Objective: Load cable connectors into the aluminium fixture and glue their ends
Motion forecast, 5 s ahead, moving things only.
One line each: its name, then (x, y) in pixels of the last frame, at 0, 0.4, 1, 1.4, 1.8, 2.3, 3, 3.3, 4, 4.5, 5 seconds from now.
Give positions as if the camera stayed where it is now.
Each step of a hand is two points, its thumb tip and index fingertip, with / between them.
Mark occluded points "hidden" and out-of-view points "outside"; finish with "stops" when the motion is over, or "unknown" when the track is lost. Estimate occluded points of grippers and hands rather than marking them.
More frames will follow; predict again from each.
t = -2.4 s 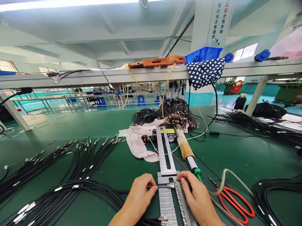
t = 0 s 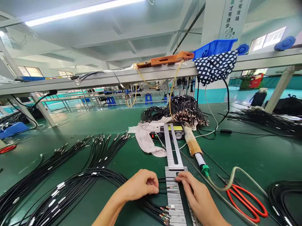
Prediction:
black cable with metal connector: (163, 189) (170, 185) (172, 185) (173, 184) (171, 183) (173, 187) (172, 182) stops
black cable with metal connector: hidden hidden hidden hidden hidden hidden hidden (160, 208) (175, 187) (172, 189) (175, 191)
left hand: (157, 193)/(157, 193) (162, 182)/(161, 189) (166, 181)/(166, 189) (167, 181)/(169, 188) (167, 181)/(169, 188) (170, 194)/(174, 192) (158, 204)/(160, 205) (155, 205)/(156, 204) (167, 188)/(170, 190) (165, 186)/(171, 189) (167, 188)/(170, 193)
right hand: (184, 179)/(177, 178) (191, 173)/(187, 173) (192, 172)/(188, 174) (192, 174)/(187, 176) (183, 185)/(176, 179) (183, 195)/(170, 188) (182, 187)/(175, 186) (182, 185)/(175, 185) (184, 176)/(181, 180) (178, 185)/(177, 187) (191, 173)/(188, 177)

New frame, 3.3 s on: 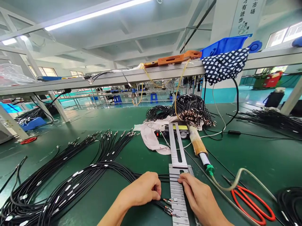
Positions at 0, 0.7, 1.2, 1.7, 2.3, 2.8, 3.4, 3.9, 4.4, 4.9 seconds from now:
black cable with metal connector: (163, 200) (178, 183) (175, 184) (178, 186) (180, 183) (180, 185) (179, 183) (176, 180) stops
black cable with metal connector: hidden (177, 200) (177, 200) (177, 200) (177, 200) (177, 200) (177, 200) (177, 200) (177, 187) (177, 188)
left hand: (158, 197)/(159, 197) (170, 182)/(173, 185) (169, 181)/(174, 184) (170, 183)/(173, 188) (170, 182)/(173, 186) (172, 183)/(178, 189) (175, 185)/(180, 190) (161, 189)/(168, 191) (165, 190)/(167, 194) (164, 184)/(167, 192)
right hand: (185, 181)/(178, 180) (187, 172)/(184, 176) (181, 181)/(180, 182) (194, 170)/(191, 174) (193, 169)/(191, 174) (192, 172)/(189, 177) (186, 189)/(179, 189) (187, 183)/(182, 188) (189, 173)/(186, 176) (194, 169)/(191, 172)

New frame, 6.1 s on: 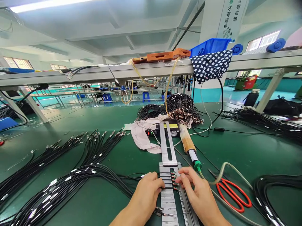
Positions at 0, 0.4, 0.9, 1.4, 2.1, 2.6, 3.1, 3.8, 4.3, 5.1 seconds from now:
black cable with metal connector: hidden hidden (155, 207) (152, 210) (168, 188) (170, 191) (171, 190) (168, 191) (169, 187) (169, 187)
black cable with metal connector: hidden hidden hidden hidden hidden hidden hidden hidden (156, 210) (169, 192)
left hand: (159, 186)/(165, 192) (161, 188)/(164, 196) (148, 204)/(155, 199) (144, 204)/(147, 207) (160, 186)/(163, 194) (162, 189)/(168, 195) (165, 191)/(172, 197) (158, 190)/(163, 198) (152, 192)/(159, 199) (162, 188)/(164, 197)
right hand: (181, 174)/(177, 175) (176, 193)/(169, 195) (176, 188)/(170, 192) (175, 182)/(173, 187) (183, 169)/(180, 173) (184, 170)/(180, 174) (182, 174)/(178, 177) (177, 195)/(171, 200) (175, 193)/(168, 193) (185, 169)/(181, 172)

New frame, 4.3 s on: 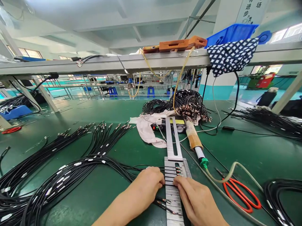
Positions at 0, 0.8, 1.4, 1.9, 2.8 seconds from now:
black cable with metal connector: (160, 200) (174, 185) (177, 188) stops
left hand: (157, 183)/(164, 190) (167, 181)/(169, 189) (170, 185)/(175, 193) (171, 182)/(175, 190) (171, 182)/(177, 189)
right hand: (181, 186)/(174, 186) (192, 164)/(187, 167) (192, 167)/(186, 169) (194, 167)/(187, 168) (192, 168)/(188, 171)

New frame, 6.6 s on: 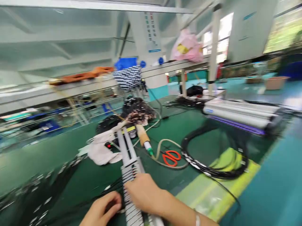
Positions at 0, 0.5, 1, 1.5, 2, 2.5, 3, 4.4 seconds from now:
black cable with metal connector: hidden hidden hidden hidden hidden (123, 222) (116, 223) (138, 195)
right hand: (130, 194)/(129, 195) (135, 170)/(133, 173) (134, 172)/(132, 174) (132, 175)/(131, 176) (130, 192)/(128, 199) (137, 203)/(129, 212) (133, 194)/(131, 202) (137, 173)/(137, 179)

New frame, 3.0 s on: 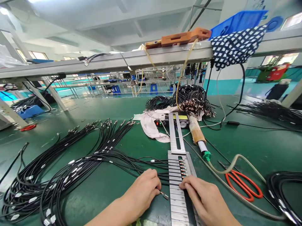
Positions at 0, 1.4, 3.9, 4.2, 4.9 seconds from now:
black cable with metal connector: (161, 193) (187, 187) hidden (173, 189) (176, 192)
left hand: (157, 191)/(160, 194) (178, 186)/(185, 193) (165, 175)/(173, 168) (162, 178)/(172, 169) outside
right hand: (188, 186)/(183, 191) (201, 169)/(196, 174) unknown

